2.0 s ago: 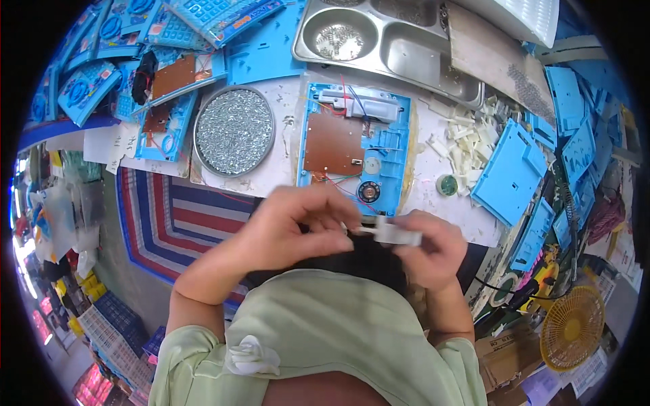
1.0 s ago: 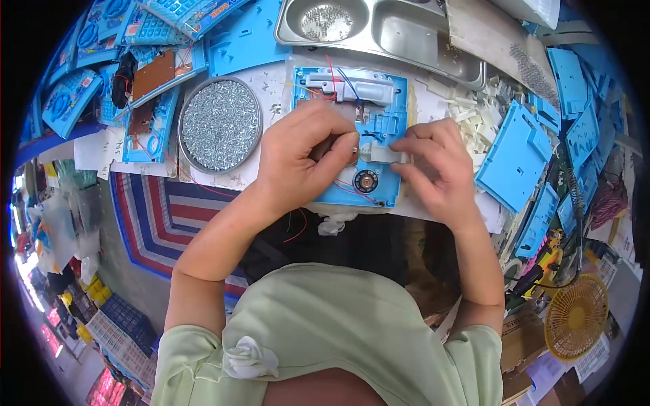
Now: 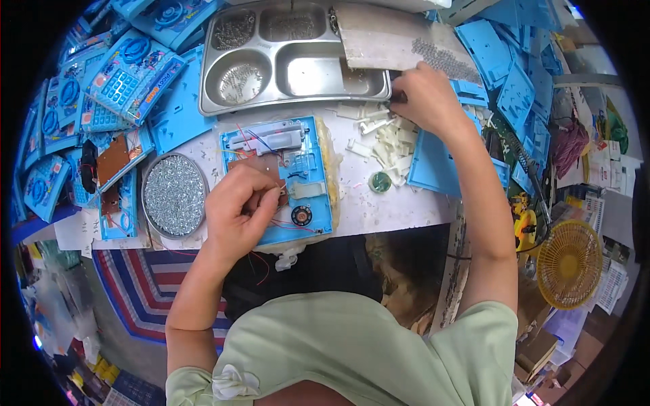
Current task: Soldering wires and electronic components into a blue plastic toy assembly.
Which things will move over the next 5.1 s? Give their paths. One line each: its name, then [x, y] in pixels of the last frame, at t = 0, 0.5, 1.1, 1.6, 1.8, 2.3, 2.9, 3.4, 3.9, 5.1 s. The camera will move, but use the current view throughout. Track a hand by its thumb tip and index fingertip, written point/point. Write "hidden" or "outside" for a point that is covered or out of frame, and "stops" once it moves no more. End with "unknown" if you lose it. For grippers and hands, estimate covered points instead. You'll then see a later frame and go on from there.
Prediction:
small metal and plastic component: hidden [384, 184] [435, 157] [413, 168] [413, 173] [404, 176] [385, 180] [335, 214] [323, 224] [337, 161]
left hand: [272, 190]/[272, 187] [361, 196]/[373, 179] [413, 168]/[429, 151] [413, 60]/[401, 50] [406, 51]/[395, 43] [417, 31]/[406, 20] [310, 222]/[317, 210] [318, 232]/[310, 212] [302, 229]/[301, 223] [287, 204]/[292, 191]
right hand: [401, 104]/[401, 96] [384, 199]/[377, 161] [423, 168]/[424, 141] [424, 182]/[412, 145] [419, 186]/[409, 151] [403, 189]/[404, 165] [391, 188]/[384, 168] [332, 231]/[320, 195] [323, 238]/[319, 211] [339, 174]/[339, 153]

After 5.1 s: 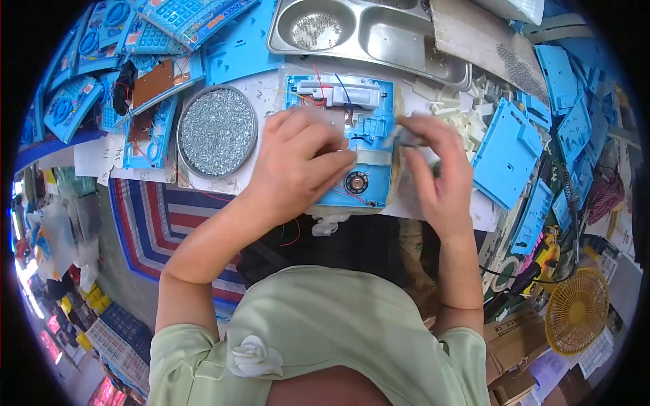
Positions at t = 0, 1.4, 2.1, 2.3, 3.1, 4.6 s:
blue toy housing with circuit board: [343, 137] [343, 137] [327, 139] [341, 136] [333, 139] [342, 144]
small metal and plastic component: [408, 137] [412, 147] [384, 210] [385, 217] [379, 213] [373, 135]
left hand: [343, 167]/[355, 156] [316, 167]/[312, 141] [309, 165]/[292, 150] [301, 165]/[288, 152] [308, 168]/[290, 155] [328, 170]/[321, 156]
right hand: [406, 152]/[413, 129] [404, 172]/[416, 150] [382, 219]/[392, 193] [385, 227]/[393, 202] [378, 225]/[388, 197] unknown

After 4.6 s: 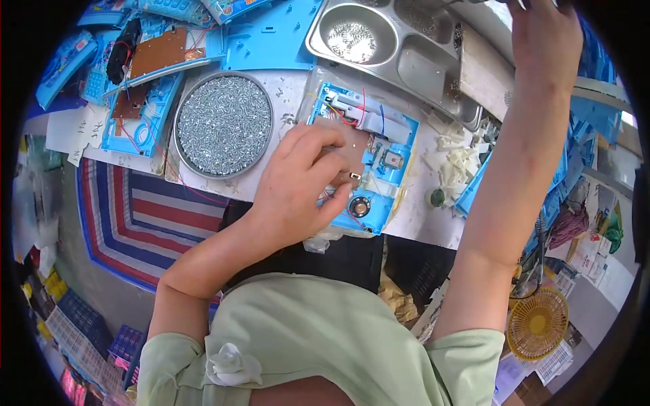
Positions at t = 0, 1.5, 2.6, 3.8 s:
blue toy housing with circuit board: [360, 157] [360, 157] [360, 157] [348, 174]
gray electric screwdriver: hidden [490, 176] [519, 146] [538, 152]
left hand: [341, 185]/[340, 172] [318, 180]/[327, 170] [346, 163]/[343, 138] [335, 162]/[322, 131]

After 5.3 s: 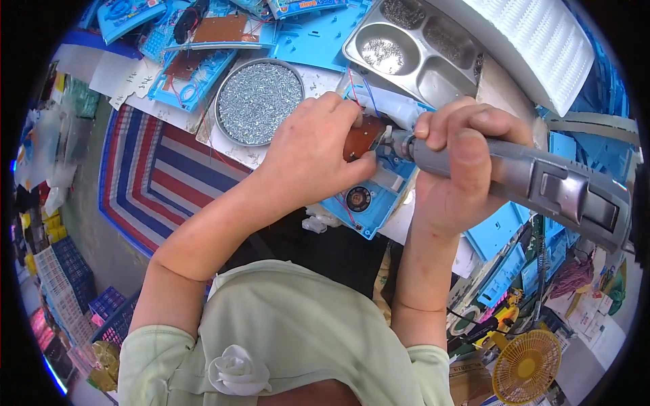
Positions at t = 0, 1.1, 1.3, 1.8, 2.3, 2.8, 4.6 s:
blue toy housing with circuit board: [371, 162] [379, 167] [379, 167] [379, 167] [379, 167] [399, 172] [378, 156]
small metal and plastic component: hidden hidden [381, 136] [272, 79] [318, 47] stops
gray electric screwdriver: [513, 178] [545, 221] [548, 224] [556, 157] [565, 149] [525, 200] [525, 220]
left hand: [362, 153]/[355, 124] [416, 175]/[425, 141] [387, 153]/[387, 125] [283, 90]/[275, 61] [327, 66]/[325, 25] [358, 161]/[371, 110] [352, 144]/[357, 95]
right hand: [434, 128]/[487, 111] [537, 218]/[541, 165] [564, 251]/[554, 184] [533, 145]/[520, 125] [542, 140]/[528, 89] [505, 183]/[496, 148] [460, 199]/[450, 140]

